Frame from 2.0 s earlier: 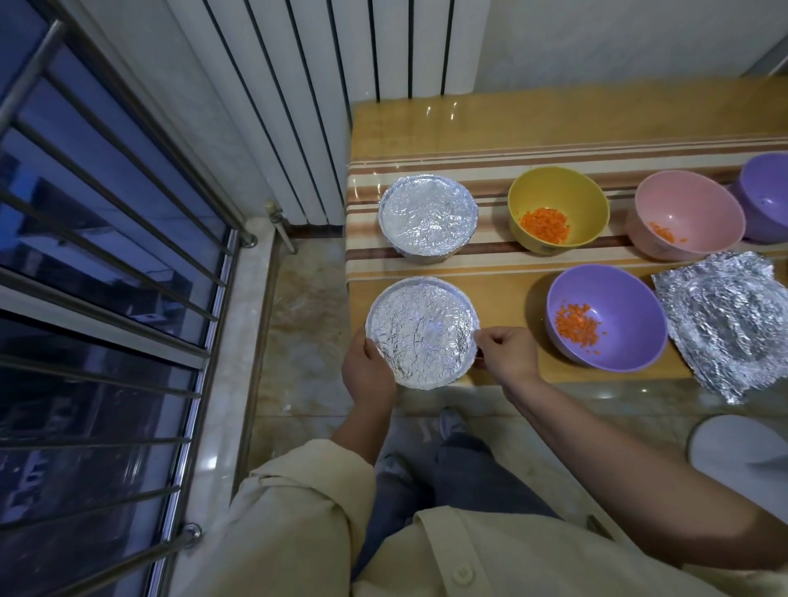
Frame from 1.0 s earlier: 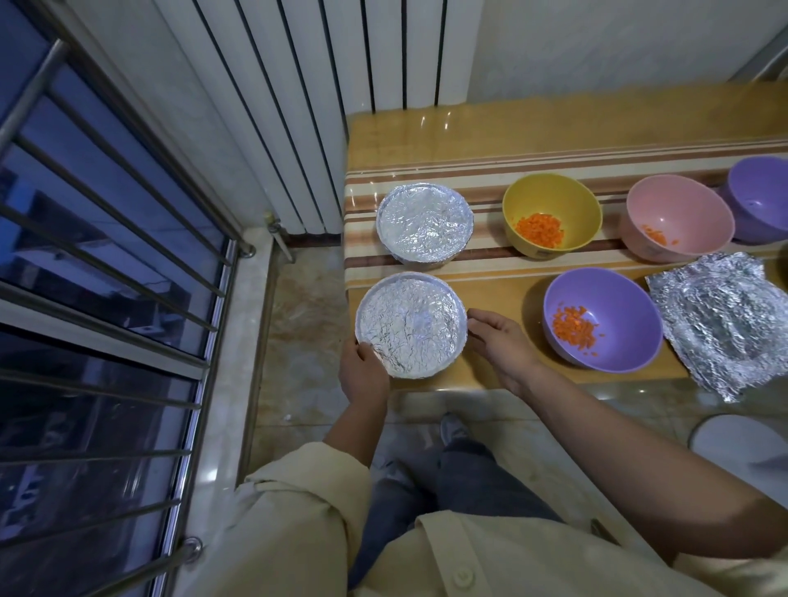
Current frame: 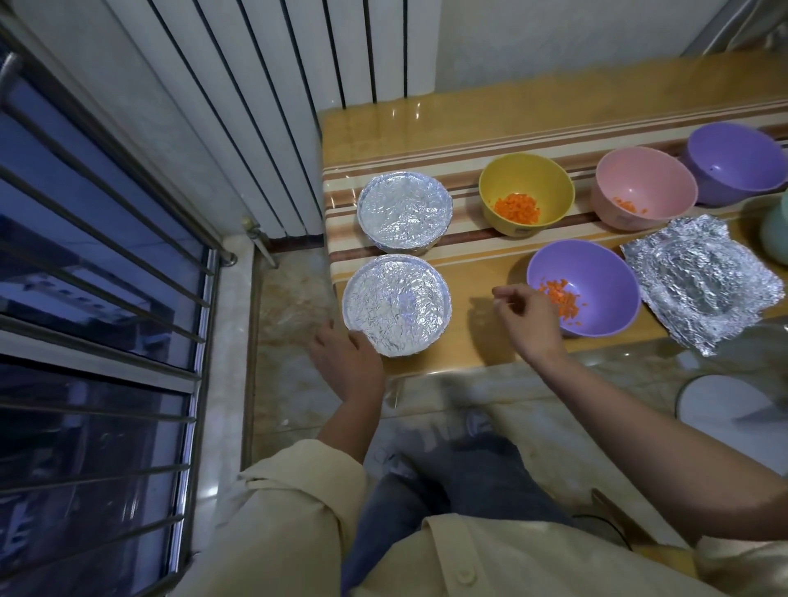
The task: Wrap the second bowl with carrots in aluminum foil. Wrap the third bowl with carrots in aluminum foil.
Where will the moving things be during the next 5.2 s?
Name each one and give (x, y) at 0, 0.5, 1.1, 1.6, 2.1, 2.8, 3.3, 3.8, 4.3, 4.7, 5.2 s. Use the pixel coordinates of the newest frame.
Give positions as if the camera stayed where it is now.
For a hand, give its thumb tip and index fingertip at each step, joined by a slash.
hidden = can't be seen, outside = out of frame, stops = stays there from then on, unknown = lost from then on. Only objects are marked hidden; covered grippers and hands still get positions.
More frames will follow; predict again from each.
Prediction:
purple bowl with carrots: (584, 288) (579, 292) (583, 303) (576, 301) (564, 302) (583, 313) hidden hidden hidden hidden hidden
aluminum foil sheet: (702, 282) (702, 282) (702, 282) (703, 270) (714, 259) (597, 287) (584, 303) (589, 299) (603, 303) (593, 300) (574, 302)
left hand: (348, 332)/(329, 321) (510, 306)/(497, 302) (544, 327)/(544, 322) (550, 330)/(535, 323) (548, 325)/(528, 324) (558, 292)/(559, 312) (524, 300)/(537, 317) (514, 292)/(523, 316) (527, 281)/(543, 312) (550, 268)/(527, 303) (504, 281)/(511, 299)
right hand: (497, 304)/(494, 294) (561, 335)/(543, 325) (651, 310)/(659, 282) (674, 317)/(679, 310) (698, 274)/(709, 277) (652, 271)/(636, 260) (634, 266)/(648, 282) (647, 253)/(653, 277) (638, 239)/(653, 260) (632, 235)/(656, 253) (612, 242)/(637, 262)

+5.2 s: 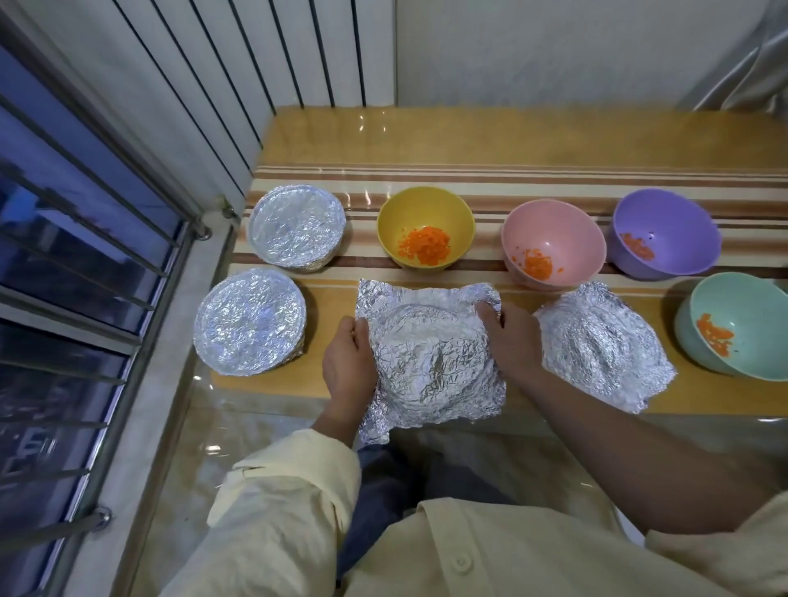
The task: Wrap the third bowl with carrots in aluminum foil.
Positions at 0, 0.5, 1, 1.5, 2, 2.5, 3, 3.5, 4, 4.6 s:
left hand: (355, 319)/(358, 340) (361, 322)/(364, 340) (431, 343)/(410, 306) (428, 340)/(405, 304) (419, 327)/(398, 302) (392, 321)/(387, 308) (381, 337)/(372, 320) (441, 339)/(425, 309) (413, 334)/(384, 312) (390, 332)/(380, 315)
right hand: (481, 301)/(498, 328) (482, 306)/(501, 332) (481, 305)/(496, 329) (440, 333)/(450, 298) (451, 316)/(453, 294) (456, 312)/(449, 294) (494, 328)/(485, 326) (502, 330)/(501, 308) (456, 323)/(463, 295) (467, 314)/(462, 298)

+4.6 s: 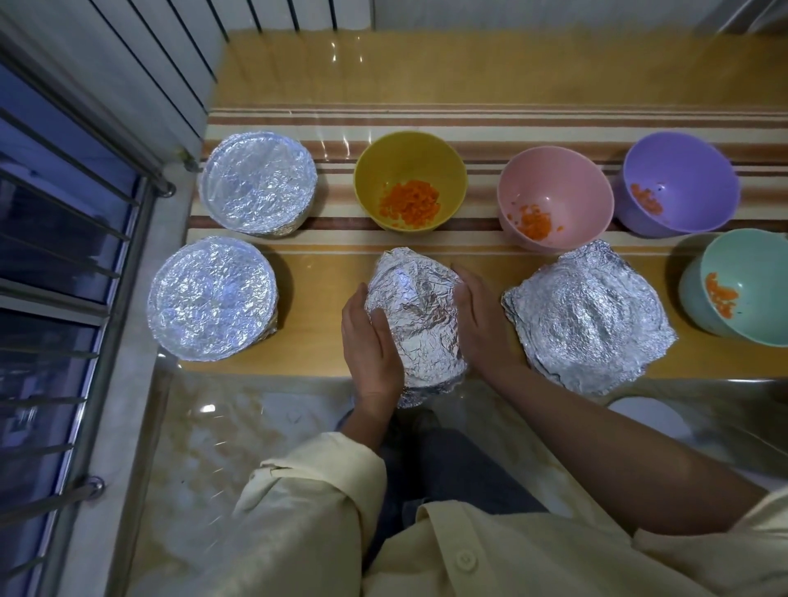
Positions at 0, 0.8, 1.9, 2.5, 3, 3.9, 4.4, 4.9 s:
purple bowl with carrots: (417, 322) (418, 321) (416, 324) (417, 325) (401, 320) stops
aluminum foil sheet: (417, 320) (420, 323) (416, 325) (417, 327) (401, 320) stops
left hand: (372, 307)/(360, 287) (395, 282)/(388, 253) (356, 291)/(364, 291) (368, 290)/(371, 271) (345, 309)/(333, 283) (377, 303)/(363, 272) (348, 298)/(361, 289) (346, 289)/(347, 277)
right hand: (458, 285)/(453, 266) (448, 278)/(446, 247) (468, 274)/(478, 248) (475, 310)/(467, 295) (445, 267)/(440, 288) (424, 298)/(438, 263) (447, 288)/(445, 267) (448, 278)/(443, 263)

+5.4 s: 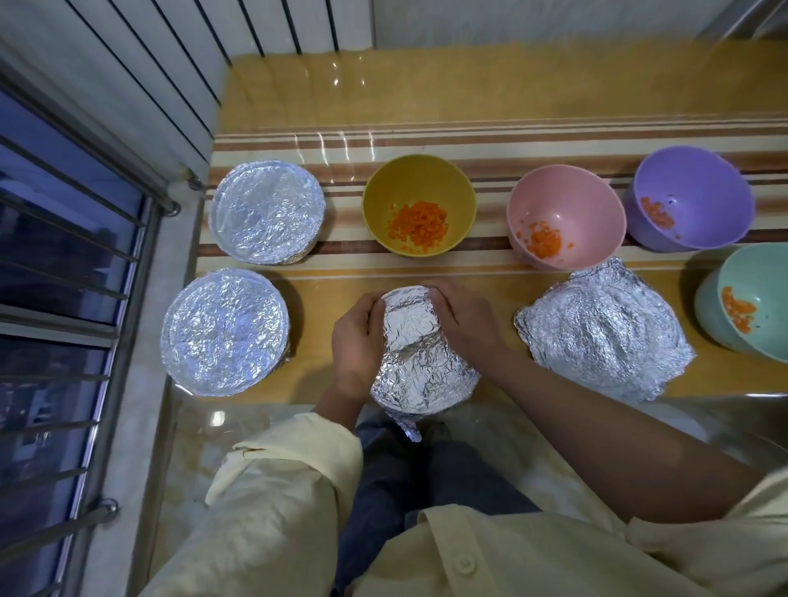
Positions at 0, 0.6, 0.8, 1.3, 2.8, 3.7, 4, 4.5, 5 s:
purple bowl with carrots: (421, 350) (421, 350) (420, 351) (419, 355) (428, 337) (431, 335) (434, 333) (439, 328) (442, 329)
aluminum foil sheet: (421, 350) (421, 350) (420, 347) (418, 352) (428, 334) (430, 332) (433, 331) (439, 326) (441, 326)
left hand: (378, 301)/(389, 297) (352, 315)/(361, 320) (341, 346)/(350, 344) (370, 390)/(375, 400) (387, 363)/(393, 397) (376, 360)/(385, 384) (373, 354)/(378, 384) (396, 358)/(402, 387) (409, 370)/(421, 399)
right hand: (432, 289)/(421, 283) (438, 298)/(438, 280) (390, 415)/(398, 391) (401, 409)/(417, 414) (425, 400)/(435, 400) (429, 394)/(434, 397) (431, 396)/(436, 397) (426, 388)/(435, 391) (424, 385)/(433, 387)

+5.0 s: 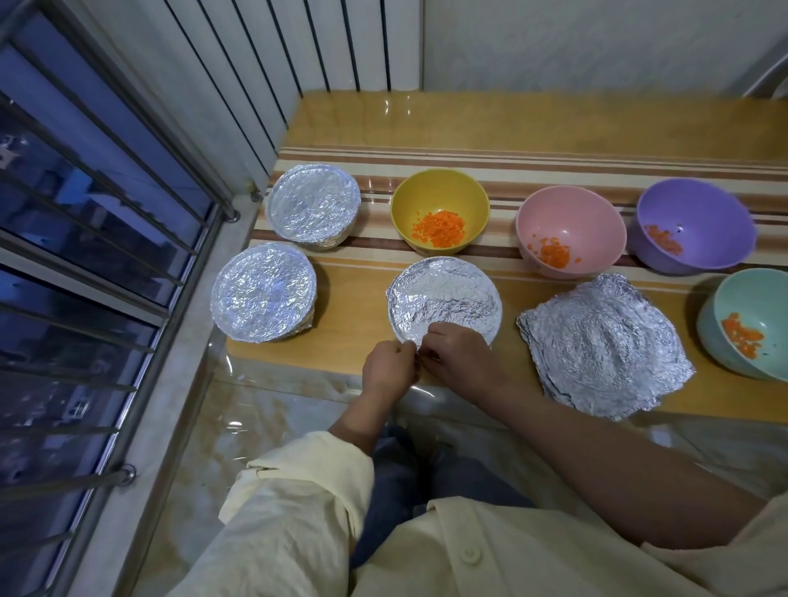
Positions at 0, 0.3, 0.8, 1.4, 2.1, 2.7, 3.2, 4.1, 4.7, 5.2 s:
purple bowl with carrots: (445, 308) (445, 308) (446, 307) (444, 309) (447, 307) (447, 306) (447, 310) (452, 310) (451, 309) (461, 308)
aluminum foil sheet: (445, 305) (445, 306) (446, 305) (444, 306) (447, 305) (447, 304) (447, 308) (452, 307) (451, 306) (461, 305)
left hand: (411, 341)/(420, 370) (407, 341)/(413, 366) (405, 332)/(407, 351) (403, 338)/(406, 354) (412, 340)/(419, 355) (419, 338)/(418, 353) (406, 339)/(411, 351) (428, 351)/(430, 357) (424, 322)/(419, 353) (418, 323)/(422, 354)
right hand: (424, 355)/(431, 358) (422, 352)/(431, 358) (425, 352)/(432, 356) (438, 358)/(440, 352) (436, 363)/(441, 358) (431, 362)/(433, 356) (435, 360)/(447, 361) (437, 358)/(441, 358) (439, 357)/(443, 358) (432, 352)/(435, 351)

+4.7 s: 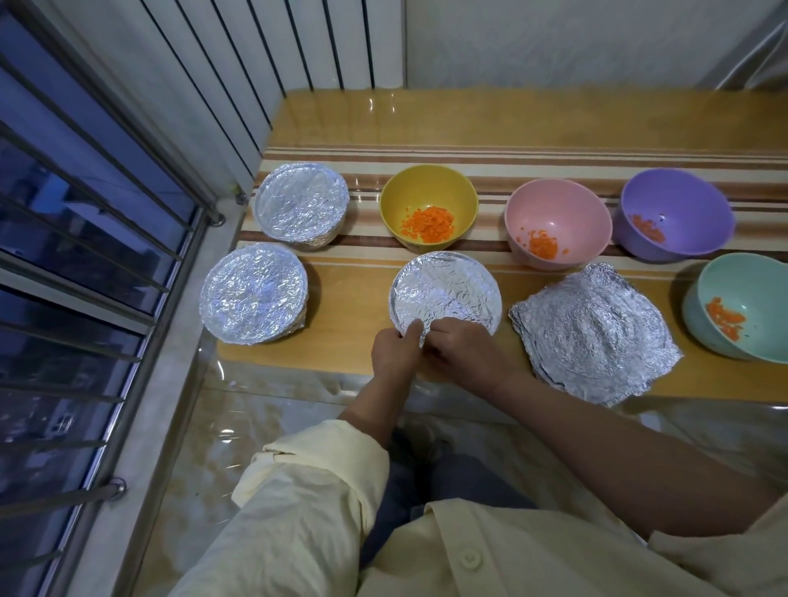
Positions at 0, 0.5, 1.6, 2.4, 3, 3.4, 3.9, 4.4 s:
left hand: (418, 317)/(414, 348) (412, 319)/(417, 349) (422, 327)/(424, 350) (409, 330)/(410, 348) (418, 331)/(422, 354) (414, 336)/(419, 358) (406, 336)/(410, 355) (402, 321)/(406, 345)

